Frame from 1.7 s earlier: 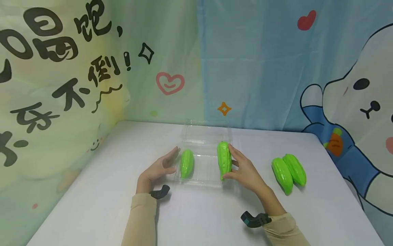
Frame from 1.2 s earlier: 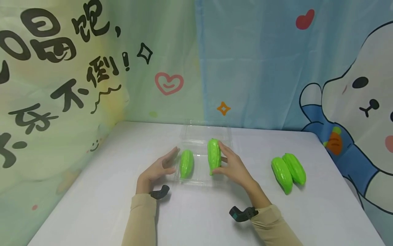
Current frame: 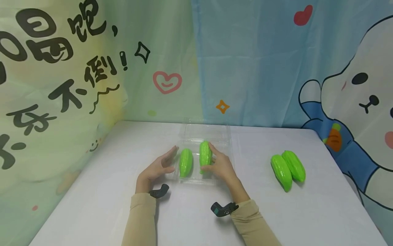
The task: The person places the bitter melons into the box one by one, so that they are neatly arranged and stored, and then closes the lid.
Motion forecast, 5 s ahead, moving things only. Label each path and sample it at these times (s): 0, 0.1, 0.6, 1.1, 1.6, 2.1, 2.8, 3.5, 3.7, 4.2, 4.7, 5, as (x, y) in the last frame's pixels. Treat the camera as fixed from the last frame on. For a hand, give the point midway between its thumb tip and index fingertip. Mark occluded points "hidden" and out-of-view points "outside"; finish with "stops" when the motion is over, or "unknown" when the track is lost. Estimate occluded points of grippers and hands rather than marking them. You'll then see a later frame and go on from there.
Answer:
green bitter melon: (205, 156) (206, 157) (205, 161) (204, 162) (200, 162) stops
right hand: (210, 154) (210, 155) (209, 157) (208, 159) (207, 163) (205, 161) (204, 161) (203, 163) (204, 162) (204, 161) stops

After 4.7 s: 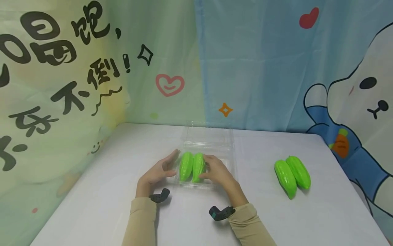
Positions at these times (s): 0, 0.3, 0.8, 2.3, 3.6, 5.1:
right hand: (205, 164) (207, 163) (211, 159) (251, 159) (290, 166) (284, 172)

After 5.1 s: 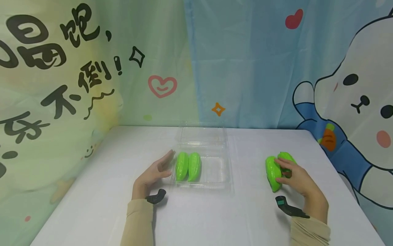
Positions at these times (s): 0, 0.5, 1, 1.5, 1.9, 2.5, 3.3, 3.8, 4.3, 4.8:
green bitter melon: (273, 173) (272, 172) (268, 172) (266, 173) (265, 173) (266, 172) stops
right hand: (276, 168) (273, 165) (270, 166) stops

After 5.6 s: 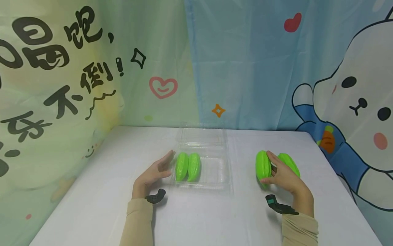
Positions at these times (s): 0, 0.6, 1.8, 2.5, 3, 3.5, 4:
green bitter melon: (263, 168) (258, 165) hidden (245, 159) (240, 159) (235, 158) (231, 158)

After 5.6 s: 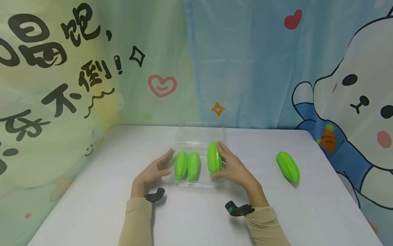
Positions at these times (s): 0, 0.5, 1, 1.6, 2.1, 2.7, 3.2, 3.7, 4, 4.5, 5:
green bitter melon: (214, 159) (210, 160) (207, 161) (208, 163) (207, 163) (207, 164) (207, 166) stops
right hand: (219, 158) (215, 159) (212, 160) (211, 161) (211, 163) (211, 164) stops

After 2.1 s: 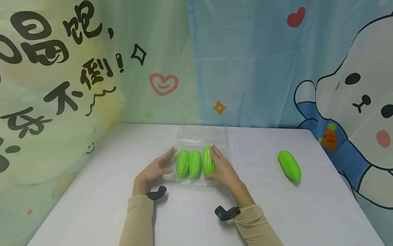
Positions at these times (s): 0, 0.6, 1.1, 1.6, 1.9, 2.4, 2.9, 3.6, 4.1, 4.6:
right hand: (212, 161) (212, 163) (212, 164) (212, 165) (212, 165) (212, 165) (212, 166) (212, 164) (216, 159) (229, 154)

